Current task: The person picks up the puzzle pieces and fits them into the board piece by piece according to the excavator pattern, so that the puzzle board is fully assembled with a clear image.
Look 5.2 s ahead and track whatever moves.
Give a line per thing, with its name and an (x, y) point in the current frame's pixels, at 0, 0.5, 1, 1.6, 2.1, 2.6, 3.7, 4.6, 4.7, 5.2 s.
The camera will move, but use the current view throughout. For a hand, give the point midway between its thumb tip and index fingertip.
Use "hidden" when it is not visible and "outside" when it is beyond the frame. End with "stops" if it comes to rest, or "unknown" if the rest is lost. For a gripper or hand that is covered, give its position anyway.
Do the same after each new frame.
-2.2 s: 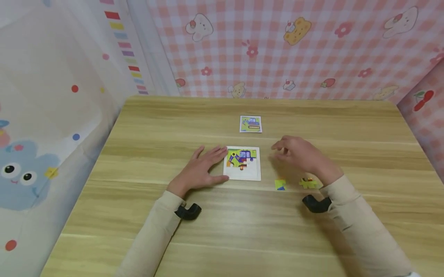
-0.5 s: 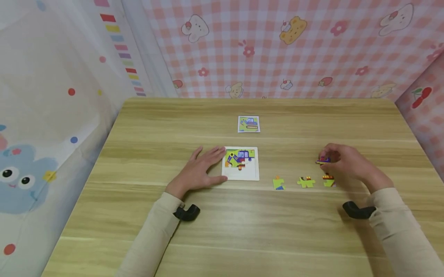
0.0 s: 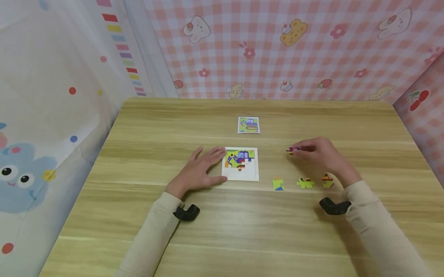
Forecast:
purple and red puzzle piece: (294, 150) (254, 155) (247, 160) stops
green and blue corner puzzle piece: (278, 185) (278, 185) (278, 185) (278, 185) (278, 185) (278, 185) (278, 185) (279, 183) (278, 182) (258, 167)
right hand: (288, 152) (251, 156) (246, 159) (246, 162) (244, 163) (243, 165) (274, 183) (274, 181) (274, 181) (257, 163)

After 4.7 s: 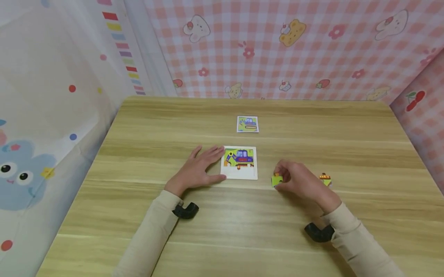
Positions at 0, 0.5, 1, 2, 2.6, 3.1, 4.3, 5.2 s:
green and blue corner puzzle piece: (277, 181) (257, 166) (232, 166) (229, 170) stops
right hand: (272, 179) (256, 162) (233, 163) (227, 165) (226, 168) (226, 168) (269, 154) (296, 180)

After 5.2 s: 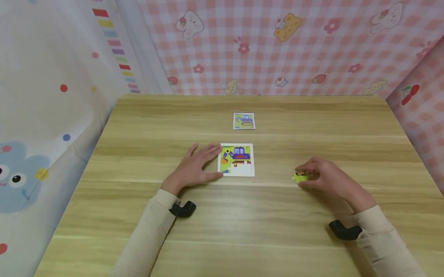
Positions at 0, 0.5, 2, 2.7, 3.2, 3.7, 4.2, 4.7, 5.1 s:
green puzzle piece with side tabs: (300, 177) (300, 177) (236, 164) (234, 166) stops
right hand: (293, 176) (292, 176) (236, 162) (233, 164) (233, 165) (232, 166) (231, 169) (231, 170) (254, 144)

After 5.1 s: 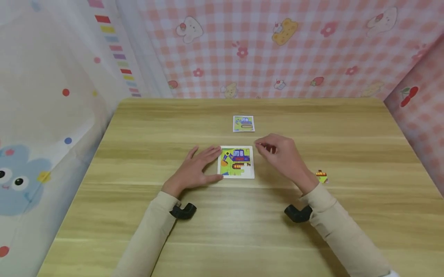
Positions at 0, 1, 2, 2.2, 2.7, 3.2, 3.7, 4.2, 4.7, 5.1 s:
green puzzle piece with orange track: (322, 177) (321, 176) (322, 175) (322, 174) (318, 173) (280, 153) (247, 165) (245, 169) stops
right hand: (253, 146) (314, 171) (313, 174) (314, 175) (313, 168) (278, 149) (246, 160) (243, 164) (243, 167) (242, 168)

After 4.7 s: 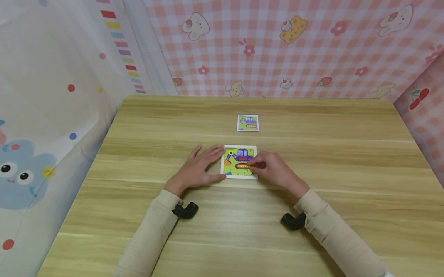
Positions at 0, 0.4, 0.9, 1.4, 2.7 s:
right hand: (247, 167) (246, 168) (245, 171) (246, 172) (247, 176)

